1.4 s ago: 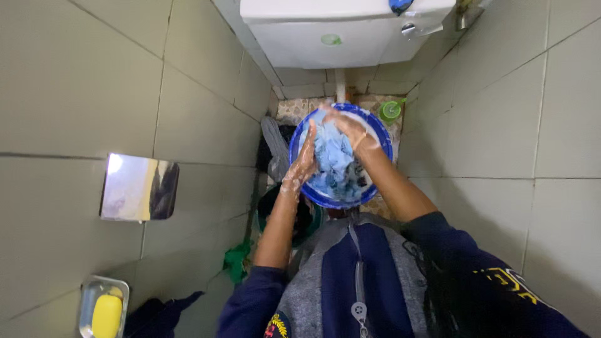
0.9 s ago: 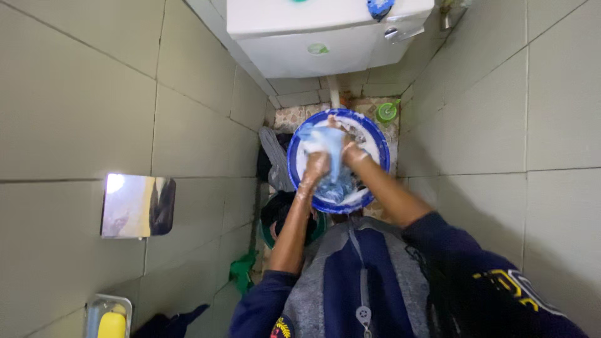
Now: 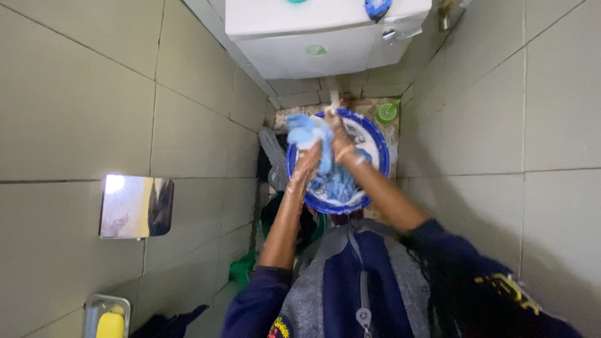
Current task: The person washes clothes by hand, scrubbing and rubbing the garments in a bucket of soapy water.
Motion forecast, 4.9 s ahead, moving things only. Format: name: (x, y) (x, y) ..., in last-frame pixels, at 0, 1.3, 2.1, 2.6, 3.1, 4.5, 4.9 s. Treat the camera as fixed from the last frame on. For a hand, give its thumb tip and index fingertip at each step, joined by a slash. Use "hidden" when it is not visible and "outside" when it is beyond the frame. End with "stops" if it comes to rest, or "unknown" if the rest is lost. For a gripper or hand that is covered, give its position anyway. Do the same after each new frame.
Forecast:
light blue patterned cloth: (321, 155) (337, 150) (329, 159) (331, 154) (332, 157) stops
left hand: (299, 125)/(326, 121) (310, 131)/(338, 132) (321, 121)/(331, 114) (319, 136)/(318, 142) (310, 134)/(328, 110) (328, 142)/(326, 144) (319, 142)/(318, 144)
right hand: (312, 126)/(316, 118) (334, 111)/(326, 111) (318, 121)/(326, 112) (362, 104)/(357, 104) (371, 97)/(360, 105) (355, 116)/(355, 112) (363, 110)/(362, 115)

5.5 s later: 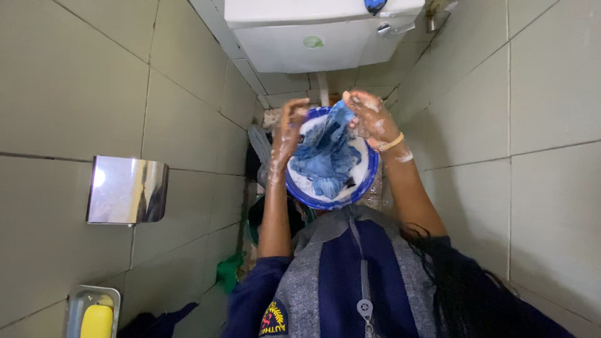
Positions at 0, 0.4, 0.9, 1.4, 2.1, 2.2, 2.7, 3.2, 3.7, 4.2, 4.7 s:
light blue patterned cloth: (327, 150) (331, 144) (339, 116) (330, 114) (326, 134) (323, 149) (324, 156) (322, 153) (311, 149) (314, 147) (317, 150)
brown soap bar: hidden hidden (454, 91) (470, 83) hidden hidden hidden hidden hidden (346, 122) (312, 109)
left hand: (306, 116)/(305, 102) (318, 125)/(319, 114) (247, 113)/(252, 103) (210, 80)/(212, 78) (234, 119)/(233, 115) (242, 138)/(236, 135) (266, 201)/(274, 191) (259, 167)/(263, 162) (246, 146)/(266, 131) (275, 139)/(306, 129) (290, 131)/(302, 119)
right hand: (349, 99)/(349, 103) (392, 97)/(370, 76) (503, 34)/(483, 52) (508, 30)/(493, 38) (429, 84)/(424, 86) (405, 107)/(402, 113) (383, 169)/(387, 172) (383, 138)/(382, 141) (393, 161)/(377, 158) (347, 99)/(339, 99) (306, 114)/(313, 105)

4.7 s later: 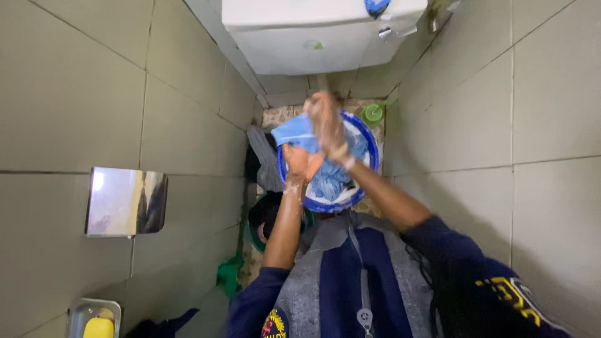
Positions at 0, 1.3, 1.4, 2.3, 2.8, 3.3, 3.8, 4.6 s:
light blue patterned cloth: (317, 152) (329, 167) (329, 165) (330, 152) (326, 148) (322, 138) (326, 148) (319, 164)
brown soap bar: (313, 111) (327, 95) (329, 94) (315, 122) (339, 81) outside outside outside
left hand: (290, 133)/(302, 120) (311, 129)/(322, 120) (317, 132)/(324, 126) (305, 111)/(307, 105) (296, 107)/(307, 105) (289, 102)/(302, 102) (299, 96)/(316, 101) (302, 129)/(314, 132)
right hand: (307, 115)/(313, 106) (312, 97)/(315, 89) (323, 90)/(326, 89) (312, 123)/(313, 112) (351, 68)/(339, 73) outside (309, 93)/(298, 90) (301, 129)/(305, 116)

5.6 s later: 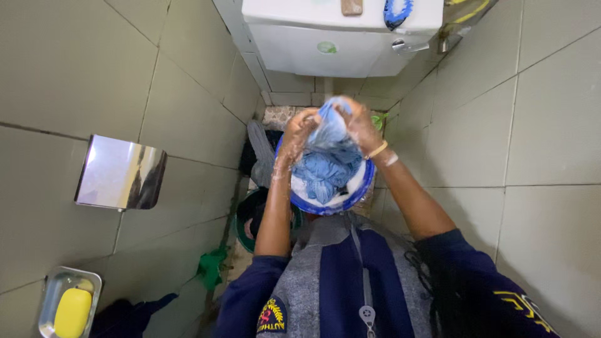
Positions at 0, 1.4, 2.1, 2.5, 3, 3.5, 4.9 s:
light blue patterned cloth: (329, 155) (320, 147) (318, 143) (327, 140) (328, 140) (327, 148) (322, 155)
left hand: (314, 112)/(320, 113) (282, 113)/(301, 111) (313, 151)/(324, 151) (314, 152)/(325, 151) (324, 165)/(336, 167) (319, 164)/(324, 164) (309, 154)/(317, 157)
right hand: (334, 106)/(336, 102) (346, 128)/(341, 120) (319, 147)/(324, 143) (312, 166)/(320, 161) (323, 156)/(328, 153) (317, 170)/(327, 163) (307, 187)/(311, 186)

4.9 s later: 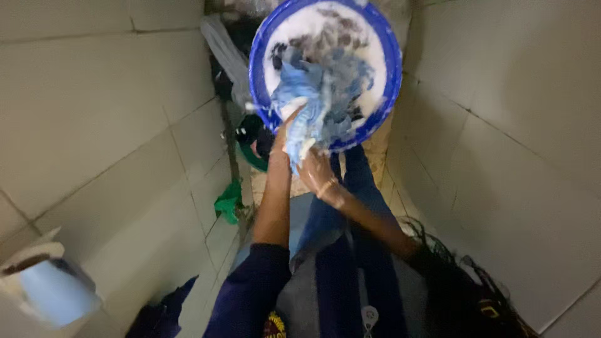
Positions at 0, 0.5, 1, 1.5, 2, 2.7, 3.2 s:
light blue patterned cloth: (315, 101) (318, 107) (327, 121) (319, 115) (321, 114) (325, 122) (329, 122)
left hand: (296, 109)/(309, 104) (313, 122)/(325, 117) (328, 138)/(338, 134) (307, 113)/(318, 109) (306, 116)/(320, 111) (304, 115)/(330, 115) (312, 126)/(319, 116)
right hand: (302, 154)/(308, 147) (310, 107)/(314, 98) (326, 121)/(324, 118) (300, 150)/(303, 144) (307, 140)/(314, 125) (312, 111)/(322, 104) (316, 144)/(311, 131)

